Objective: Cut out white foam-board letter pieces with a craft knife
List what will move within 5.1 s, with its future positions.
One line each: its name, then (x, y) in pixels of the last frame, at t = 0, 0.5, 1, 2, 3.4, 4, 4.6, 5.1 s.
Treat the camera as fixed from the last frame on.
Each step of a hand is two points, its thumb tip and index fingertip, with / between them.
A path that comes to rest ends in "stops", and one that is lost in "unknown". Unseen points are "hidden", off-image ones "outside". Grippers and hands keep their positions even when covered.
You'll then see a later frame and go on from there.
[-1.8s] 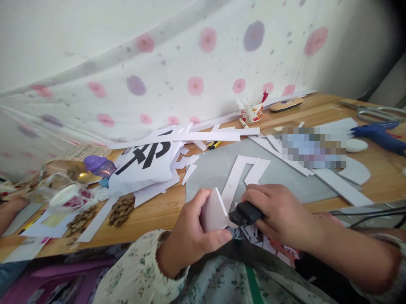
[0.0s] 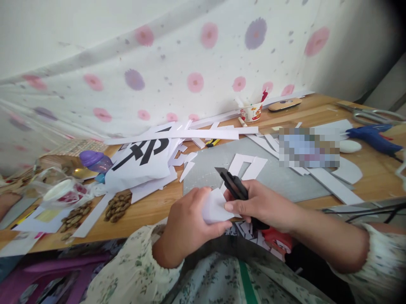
black craft knife: (239, 191) (270, 159) (224, 221) (288, 172) (288, 172) (288, 172) (288, 172) hidden
wide white foam-board strip: (216, 207) (208, 205) (168, 179) (175, 179) hidden (213, 159) (218, 160) (222, 168)
white foam-board letter piece: (244, 171) (244, 171) (244, 171) (230, 185) (241, 185) (229, 184) stops
left hand: (228, 224)/(214, 196) (186, 215)/(179, 221) (165, 190)/(164, 190) (174, 187)/(176, 185) unknown
right hand: (222, 205)/(229, 206) (251, 163)/(254, 164) (232, 214)/(228, 213) (247, 218)/(239, 211) (249, 190)/(243, 196) (223, 229)/(209, 207) (247, 156)/(246, 142) (252, 154)/(249, 155)

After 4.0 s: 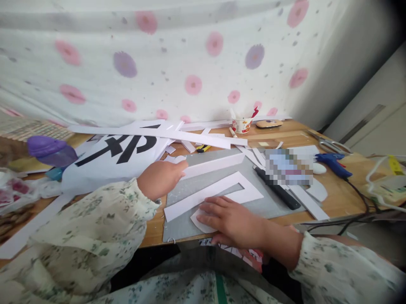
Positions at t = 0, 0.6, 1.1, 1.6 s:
wide white foam-board strip: (206, 166) (210, 167) (211, 176) (207, 180)
right hand: (210, 244)/(197, 218) (239, 167)/(239, 153) (242, 165)/(239, 166) (241, 166)/(240, 168)

